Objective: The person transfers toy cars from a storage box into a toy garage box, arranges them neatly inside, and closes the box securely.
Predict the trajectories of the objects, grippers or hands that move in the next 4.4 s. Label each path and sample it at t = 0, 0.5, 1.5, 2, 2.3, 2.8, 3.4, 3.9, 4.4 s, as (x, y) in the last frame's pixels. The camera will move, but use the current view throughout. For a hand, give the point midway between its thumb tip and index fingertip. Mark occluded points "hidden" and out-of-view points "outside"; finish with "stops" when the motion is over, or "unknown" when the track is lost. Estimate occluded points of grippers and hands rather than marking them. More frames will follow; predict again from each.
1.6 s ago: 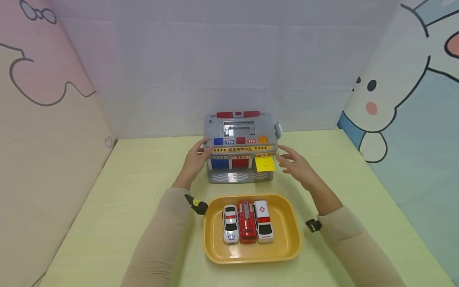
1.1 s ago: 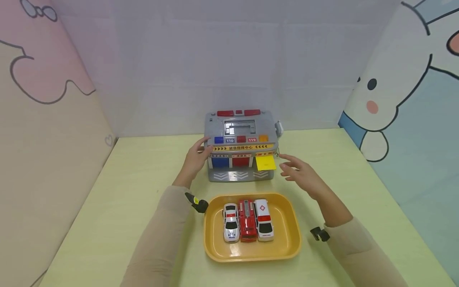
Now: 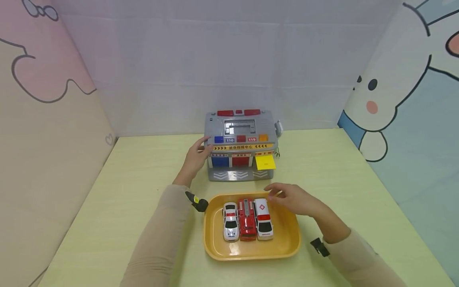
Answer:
white toy ambulance: (263, 218) (263, 218) (263, 219) (263, 220) (264, 220) (262, 218) (265, 213) (269, 207) (277, 197)
right hand: (265, 196) (262, 206) (259, 214) (259, 217) (260, 216) (259, 213) (262, 206) (268, 199) (276, 189)

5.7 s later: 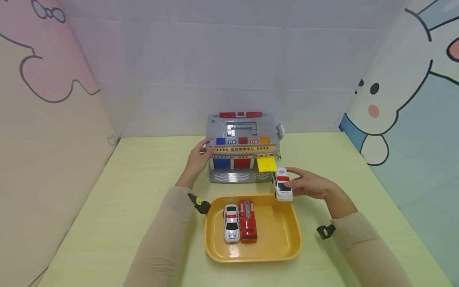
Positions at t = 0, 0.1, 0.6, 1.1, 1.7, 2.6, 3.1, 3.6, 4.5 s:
white toy ambulance: (283, 184) (282, 183) (278, 180) (271, 181) (264, 181) (264, 177) (263, 174) hidden hidden
right hand: (284, 177) (283, 176) (279, 171) (273, 170) (265, 171) (270, 168) (267, 173) (267, 171) (277, 157)

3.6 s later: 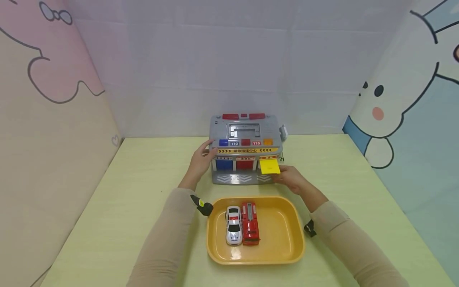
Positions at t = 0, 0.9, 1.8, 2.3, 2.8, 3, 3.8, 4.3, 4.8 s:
right hand: (270, 172) (280, 159) (276, 151) (272, 153) (270, 153) (270, 153) (270, 153) (267, 152) (258, 150)

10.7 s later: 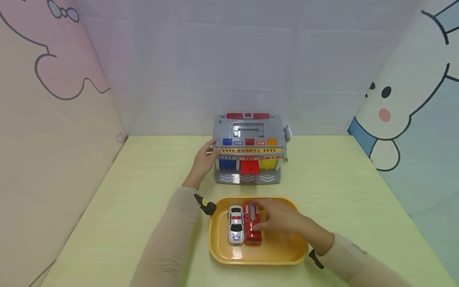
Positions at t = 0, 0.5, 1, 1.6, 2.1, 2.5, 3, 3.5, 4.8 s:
red toy fire truck: (252, 223) (252, 223) (253, 224) (256, 223) (256, 223) (259, 217) (264, 207) (268, 196) (266, 182)
right hand: (248, 216) (248, 220) (249, 224) (253, 223) (255, 222) (258, 215) (264, 203) (267, 192) (266, 177)

